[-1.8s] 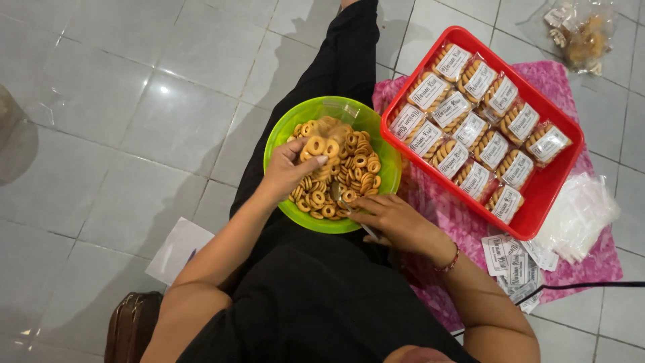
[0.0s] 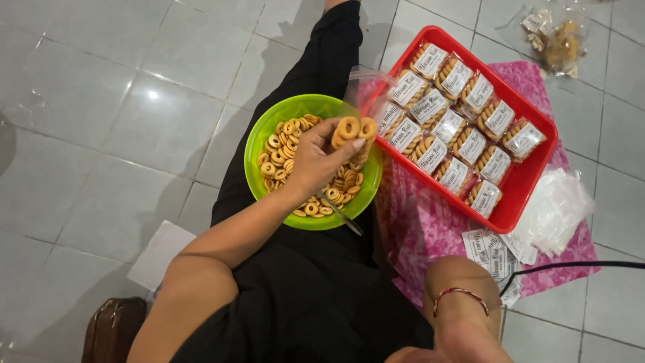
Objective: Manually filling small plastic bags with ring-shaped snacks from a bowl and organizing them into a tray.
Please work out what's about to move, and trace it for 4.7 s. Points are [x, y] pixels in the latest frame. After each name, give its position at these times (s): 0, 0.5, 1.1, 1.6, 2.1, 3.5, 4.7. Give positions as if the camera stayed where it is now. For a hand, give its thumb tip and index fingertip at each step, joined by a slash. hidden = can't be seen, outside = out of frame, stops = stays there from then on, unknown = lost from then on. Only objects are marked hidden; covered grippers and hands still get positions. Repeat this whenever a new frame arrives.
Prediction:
clear plastic bag of ring snacks: [355, 131] [353, 132] [353, 137] [358, 147] [349, 150] [356, 154] [361, 148]
left hand: [363, 143]/[357, 123] [360, 143]/[354, 125] [355, 151]/[353, 131] [360, 151]/[363, 144] [347, 150]/[346, 148] [354, 154]/[355, 148] [362, 154]/[366, 146]

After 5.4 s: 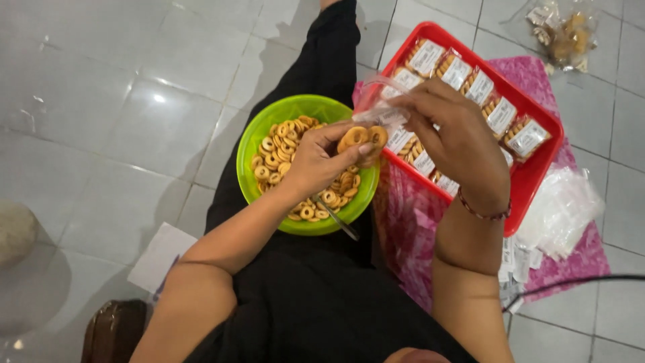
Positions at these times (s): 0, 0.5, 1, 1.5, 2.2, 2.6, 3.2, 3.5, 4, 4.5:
clear plastic bag of ring snacks: [364, 137] [360, 130] [360, 126] [356, 123] [355, 129] [354, 125] [359, 129] stops
white printed paper label: [389, 116] [439, 73] [393, 96] [377, 103] [372, 126] [362, 128] [365, 135] stops
left hand: [365, 151]/[372, 131] [359, 140]/[368, 127] [361, 143]/[366, 119] [357, 138]/[362, 117] [362, 142]/[365, 114] [358, 142]/[361, 112] [363, 147]/[364, 120] [364, 148]/[366, 118] [357, 141]/[369, 115] [360, 143]/[370, 116]
right hand: [403, 114]/[394, 104] [474, 67]/[470, 60] [414, 89]/[404, 79] [395, 88]/[386, 82] [387, 119]/[375, 115] [380, 138]/[372, 108] [381, 140]/[379, 132] [386, 136]/[379, 130] [388, 127]/[375, 119] [377, 134]/[372, 126]

